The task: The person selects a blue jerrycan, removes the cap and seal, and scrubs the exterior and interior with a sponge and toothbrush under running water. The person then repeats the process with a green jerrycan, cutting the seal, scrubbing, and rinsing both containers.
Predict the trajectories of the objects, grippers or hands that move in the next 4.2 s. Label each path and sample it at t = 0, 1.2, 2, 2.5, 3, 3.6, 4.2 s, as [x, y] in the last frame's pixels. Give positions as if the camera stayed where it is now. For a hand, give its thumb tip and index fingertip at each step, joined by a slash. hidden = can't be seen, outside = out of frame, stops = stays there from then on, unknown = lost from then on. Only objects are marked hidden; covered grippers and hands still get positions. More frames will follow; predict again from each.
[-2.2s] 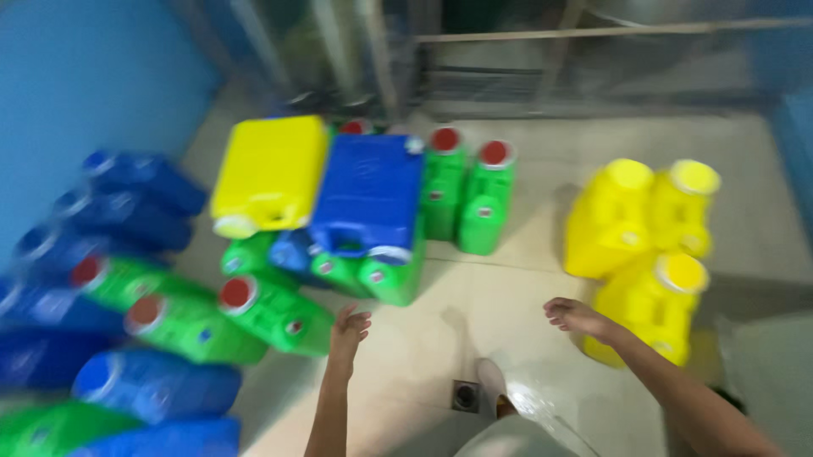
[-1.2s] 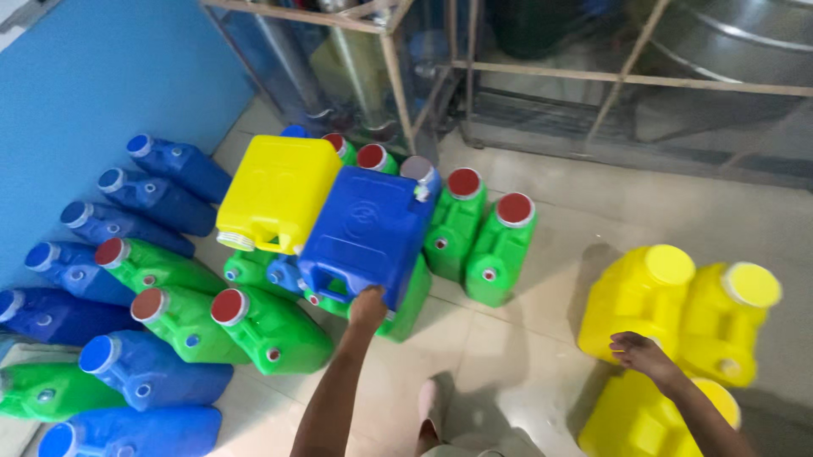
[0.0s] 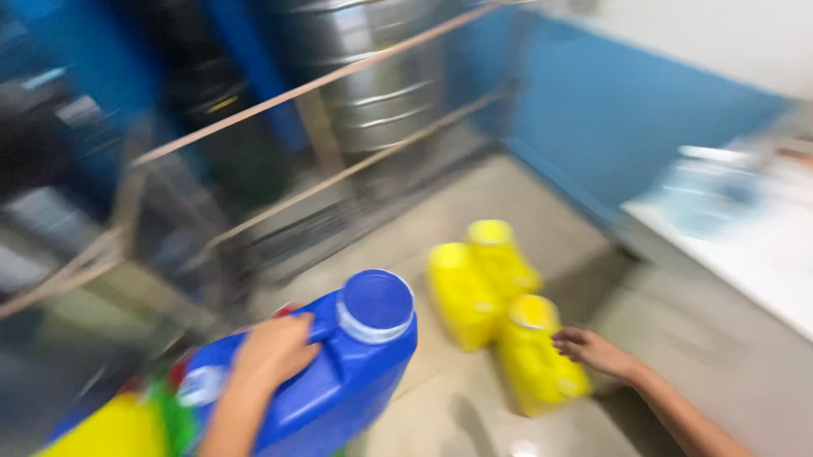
blue jerrycan: [311, 381] outside outside outside outside outside outside
large blue cap: [376, 305] outside outside outside outside outside outside
small blue cap: [201, 385] outside outside outside outside outside outside
white plastic cap seal: [373, 333] outside outside outside outside outside outside
left hand: [312, 346]/[303, 335] outside outside outside outside outside outside
right hand: [557, 343]/[549, 337] outside outside outside outside outside outside

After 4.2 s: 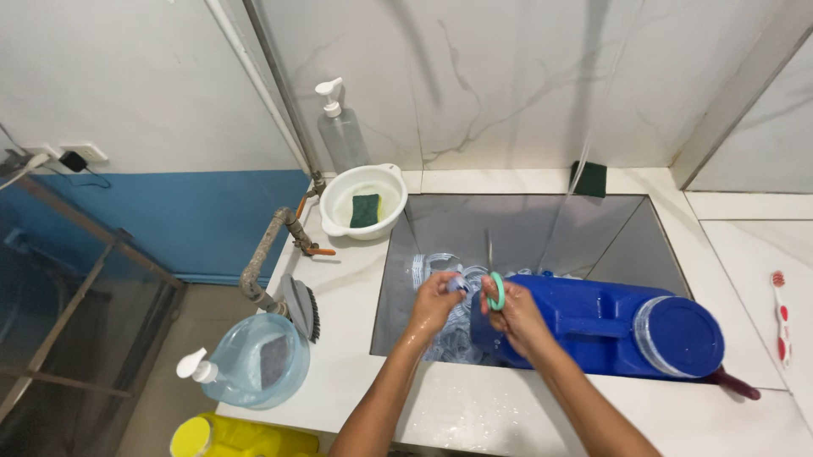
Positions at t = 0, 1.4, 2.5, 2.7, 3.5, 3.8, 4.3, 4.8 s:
large blue cap: [681, 336] [681, 336] [584, 330] [528, 329] [495, 335] [493, 335] [494, 332] [496, 287]
small blue cap: [455, 283] [438, 254] [350, 295] stops
white plastic cap seal: [643, 339] [643, 339] [575, 364] [522, 366] [496, 300] [522, 352] [518, 335] [481, 254]
mint-handled scissors: [494, 279] [463, 232] [637, 310] [567, 324] [536, 328] [486, 291] [480, 264] [527, 301]
left hand: [462, 291]/[460, 274] [451, 258]/[440, 250] [561, 296]/[562, 283] [513, 298]/[514, 288] [479, 301]/[478, 291] [472, 340]/[457, 323] [496, 323]/[449, 292] [488, 271]/[485, 261]
right hand: [479, 286]/[481, 300] [460, 242]/[467, 239] [611, 309]/[616, 298] [529, 319]/[543, 294] [502, 323]/[511, 289] [471, 300]/[475, 291] [466, 271]/[470, 262] [527, 297]/[521, 331]

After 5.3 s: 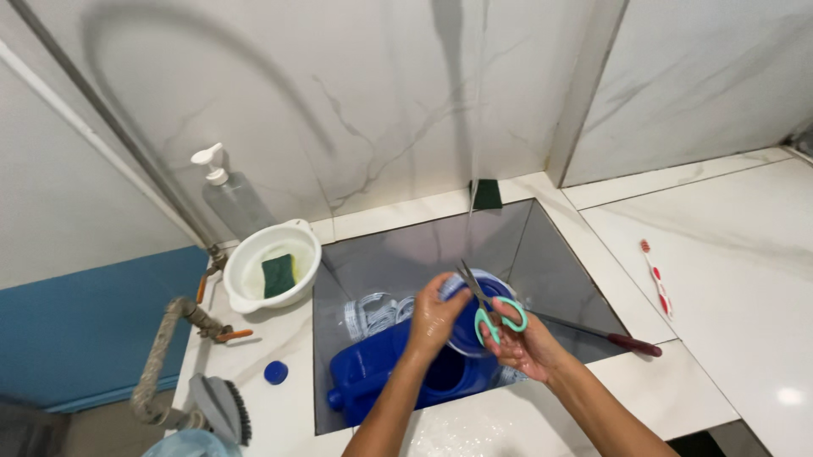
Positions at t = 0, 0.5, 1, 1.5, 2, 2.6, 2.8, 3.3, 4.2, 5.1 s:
large blue cap: [475, 312] [527, 282] [533, 257] [534, 283] [496, 260] [436, 254] [465, 245] [402, 258] [345, 276] [362, 280]
white plastic cap seal: [457, 282] [512, 254] [525, 226] [532, 250] [513, 245] hidden hidden hidden hidden hidden
mint-handled scissors: [489, 308] [551, 269] [562, 265] [553, 246] [522, 207] [567, 205] [592, 219] stops
yellow and green sponge: [278, 274] [278, 274] [278, 274] [278, 274] [278, 274] [278, 274] [278, 274] [278, 274] [347, 266] [359, 226]
left hand: [470, 289]/[466, 279] [518, 262]/[506, 252] [523, 246]/[511, 238] [530, 265]/[518, 253] [485, 275]/[470, 269] [424, 235]/[423, 237] [455, 224]/[459, 231] [394, 254]/[386, 252] [321, 271]/[352, 261] [356, 275]/[365, 287]
right hand: [499, 298]/[490, 331] [550, 264]/[543, 298] [553, 265]/[547, 293] [541, 265]/[540, 245] [514, 220]/[521, 216] [580, 213]/[588, 208] [601, 220]/[596, 219] [472, 229]/[472, 238] [336, 269]/[332, 248] [346, 223]/[357, 216]

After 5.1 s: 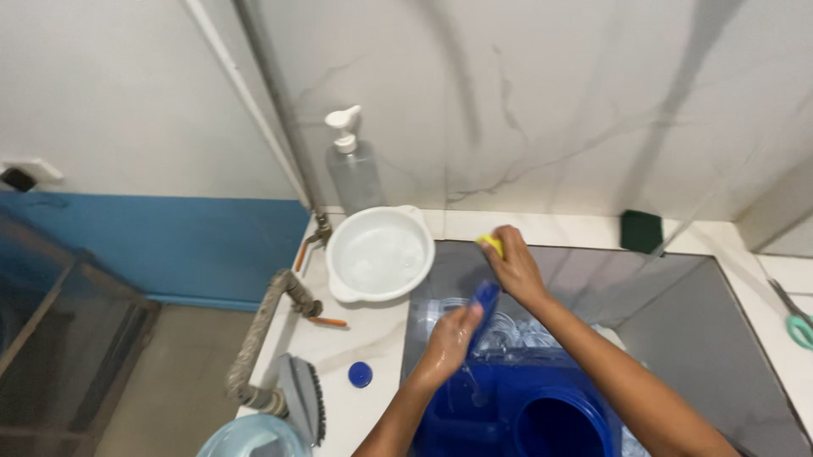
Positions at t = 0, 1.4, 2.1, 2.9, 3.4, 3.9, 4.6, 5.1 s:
blue jerrycan: [521, 409] [564, 365] [535, 363] [488, 369] [488, 362] [489, 360] [529, 365] [517, 357]
large blue cap: [481, 315] [349, 350] stops
yellow and green sponge: [490, 245] [566, 315] [574, 265] [500, 311] [517, 281] [517, 269] [563, 312] [606, 353]
left hand: [478, 310]/[479, 321] [590, 347]/[551, 332] [515, 306]/[494, 318] [434, 321]/[420, 337] [436, 320]/[423, 340] [436, 321]/[424, 342] [515, 341]/[502, 350] [492, 311]/[456, 287]
right hand: [481, 240]/[493, 233] [577, 292]/[572, 285] [563, 279]/[563, 266] [505, 326]/[499, 317] [519, 291]/[514, 290] [515, 288]/[512, 284] [588, 312]/[570, 310] [567, 354]/[566, 339]

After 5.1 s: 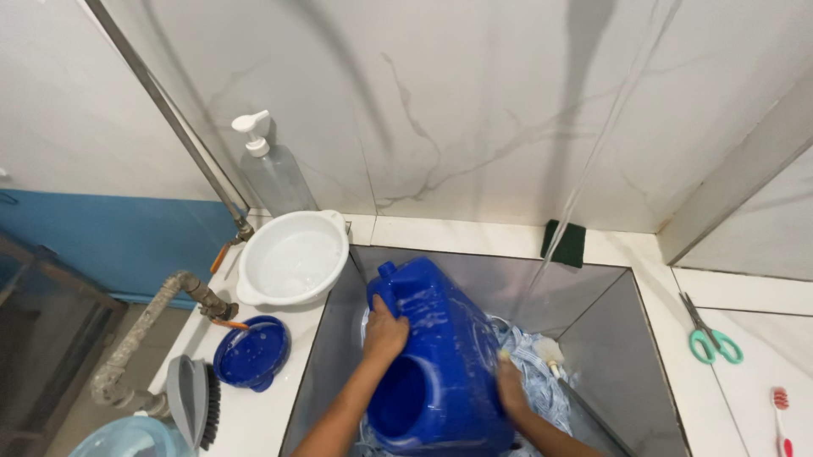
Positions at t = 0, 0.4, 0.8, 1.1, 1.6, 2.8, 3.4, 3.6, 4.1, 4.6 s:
blue jerrycan: [434, 362] [445, 368] [454, 370] [458, 371] [423, 366] [462, 372] [483, 375] [481, 371] [474, 370] [447, 388]
yellow and green sponge: [503, 359] [470, 265] [486, 273] [493, 302] [462, 288] [488, 345] [502, 285] [506, 270] [488, 278] [466, 288]
left hand: [405, 314]/[372, 289] [422, 335]/[408, 298] [440, 343]/[426, 311] [434, 348]/[423, 315] [384, 316]/[364, 300] [442, 293]/[428, 268] [501, 340]/[482, 330] [500, 353]/[483, 343] [452, 328]/[450, 321] [410, 362]/[399, 350]
right hand: [475, 359]/[480, 345] [460, 262]/[464, 273] [475, 271]/[471, 276] [501, 288]/[495, 296] [463, 304]/[461, 299] [484, 366]/[486, 326] [495, 274]/[506, 279] [505, 232]/[501, 245] [502, 365]/[530, 336] [475, 288]/[478, 278]

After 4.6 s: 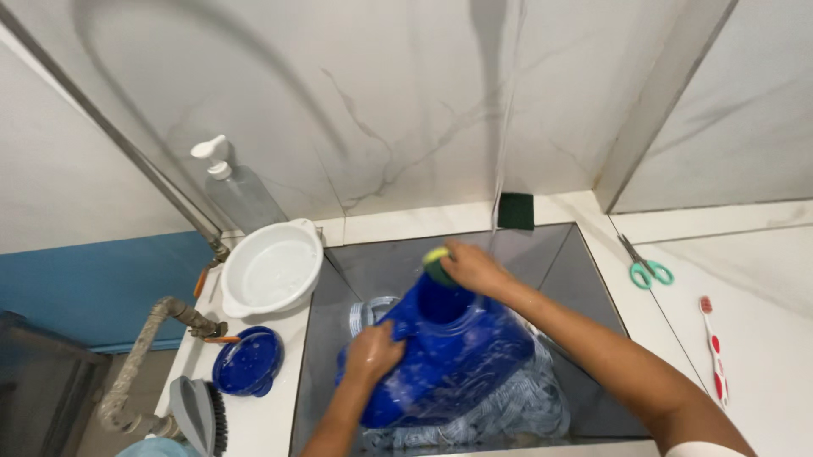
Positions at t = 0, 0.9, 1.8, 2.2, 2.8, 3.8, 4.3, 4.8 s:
blue jerrycan: [438, 355] [425, 354] [433, 339] [450, 337] [491, 326] [472, 320] [467, 329] [467, 335]
yellow and green sponge: [438, 263] [470, 293] [270, 280] stops
red and white toothbrush: [714, 349] [714, 349] [714, 349] [714, 349] [714, 349] [714, 349] [573, 295] [481, 288]
left hand: [401, 339]/[389, 332] [366, 343]/[357, 343] [415, 309]/[394, 306] [447, 293]/[426, 287] [497, 278]/[488, 249] [476, 276]/[456, 268] [455, 295]/[446, 281] [462, 308]/[453, 294]
right hand: [447, 262]/[448, 254] [479, 300]/[472, 303] [482, 231]/[472, 235] [491, 229]/[483, 237] [483, 224]/[478, 234] [629, 306]/[663, 306] [607, 338]/[592, 298] [511, 322]/[496, 292]

